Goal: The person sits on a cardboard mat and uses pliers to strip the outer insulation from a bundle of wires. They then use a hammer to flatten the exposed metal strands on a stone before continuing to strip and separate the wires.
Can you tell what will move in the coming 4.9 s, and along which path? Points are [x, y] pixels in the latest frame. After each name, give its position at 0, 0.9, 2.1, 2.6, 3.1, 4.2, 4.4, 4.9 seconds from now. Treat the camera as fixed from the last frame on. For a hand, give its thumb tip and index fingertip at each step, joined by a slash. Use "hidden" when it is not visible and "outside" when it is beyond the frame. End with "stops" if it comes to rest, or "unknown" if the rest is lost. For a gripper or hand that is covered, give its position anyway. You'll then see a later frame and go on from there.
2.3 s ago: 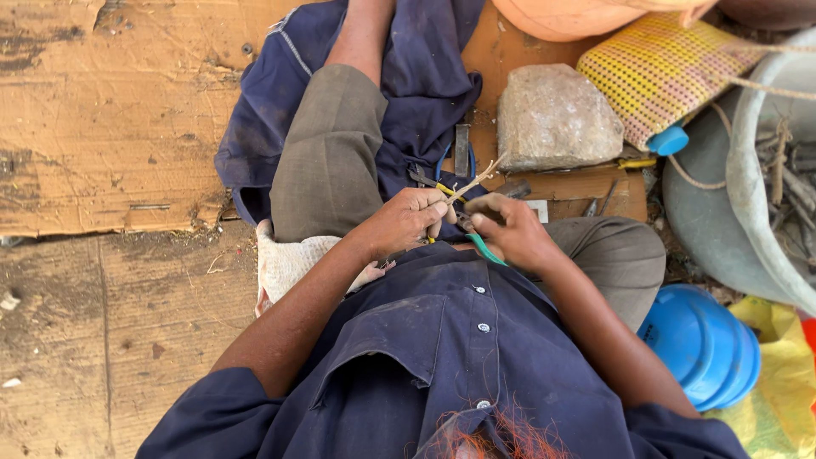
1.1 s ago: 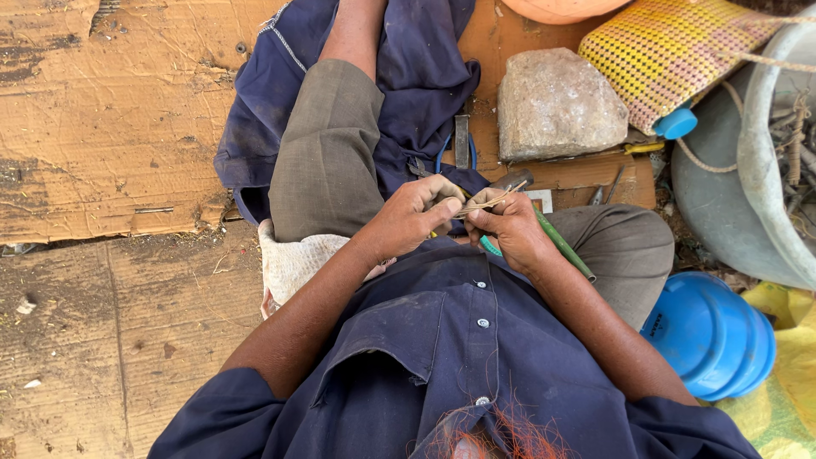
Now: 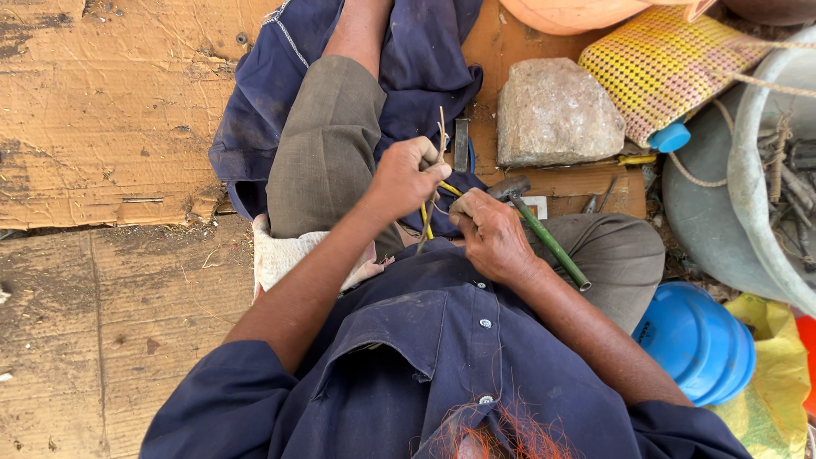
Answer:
bundle of thin beige wires: [436, 179] [428, 139] [473, 175] [429, 164] [404, 188] [439, 167] [434, 173] [448, 189]
green-handled pliers: [494, 245] [494, 245] [494, 245] [494, 245] [494, 245] [477, 225] [489, 208] [514, 251]
left hand: [448, 166]/[438, 170] [441, 138]/[441, 147] [455, 152]/[466, 168] [402, 136]/[417, 152] [410, 166]/[420, 188] [435, 184]/[456, 180] [430, 186]/[453, 182] [441, 204]/[466, 205]
right hand: [456, 216]/[459, 214] [442, 198]/[448, 196] [479, 189]/[473, 186] [541, 179]/[535, 187] outside [484, 235]/[495, 228] [502, 241]/[509, 232] [515, 284]/[505, 262]

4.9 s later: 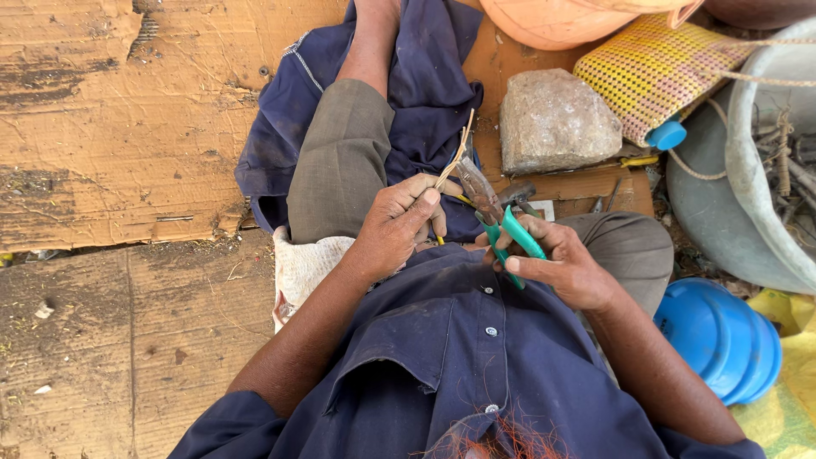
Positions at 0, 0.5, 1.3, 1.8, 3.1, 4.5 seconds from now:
bundle of thin beige wires: [442, 179] [443, 186] [446, 177] [434, 190] [464, 208] [454, 194]
green-handled pliers: [497, 219] [505, 232] [491, 215] [494, 195] [494, 234] [494, 234]
left hand: [436, 191]/[459, 193] [440, 201]/[452, 194] [439, 192]/[438, 191] [435, 199]/[436, 191] [456, 216]/[464, 223] [460, 183]/[467, 198]
right hand: [509, 264]/[499, 246] [512, 270]/[520, 273] [482, 253]/[500, 251] [510, 231]/[524, 215] [469, 192]/[470, 198] [487, 201]/[488, 204]

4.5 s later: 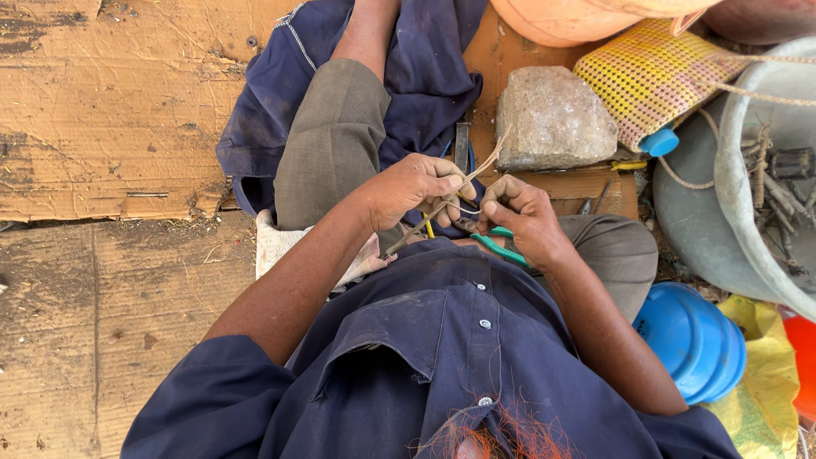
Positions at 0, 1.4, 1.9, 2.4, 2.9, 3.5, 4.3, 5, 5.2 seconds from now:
bundle of thin beige wires: [453, 194] [467, 230] [465, 202] [458, 201] [441, 164] [465, 191] [477, 216] [462, 229] [463, 230]
single thin wire strand: [467, 210] [479, 203] [474, 226] [460, 225] hidden hidden hidden hidden hidden
left hand: [460, 183]/[466, 198] [441, 240]/[444, 233] [451, 211]/[451, 226] [444, 205]/[450, 220] [432, 179]/[452, 185] [456, 198]/[469, 208] [474, 215]/[483, 225] [464, 213]/[470, 225] [464, 217]/[467, 230]
right hand: [485, 203]/[486, 206] [498, 199]/[509, 200] [493, 218]/[497, 232] [494, 215]/[508, 215] outside [523, 155]/[527, 156] [513, 198]/[514, 198] [497, 222]/[506, 223] [496, 214]/[500, 211]

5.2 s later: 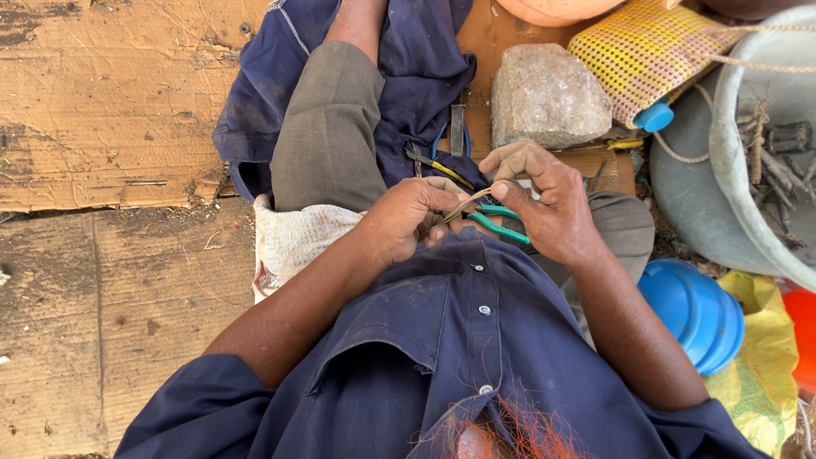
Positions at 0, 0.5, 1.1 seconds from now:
bundle of thin beige wires: [460, 207] [457, 199] [462, 184]
left hand: [461, 194]/[465, 207] [457, 179]/[464, 189] [459, 185]/[461, 187]
right hand: [493, 188]/[497, 185] [481, 190]/[480, 187] [474, 187]/[473, 173]

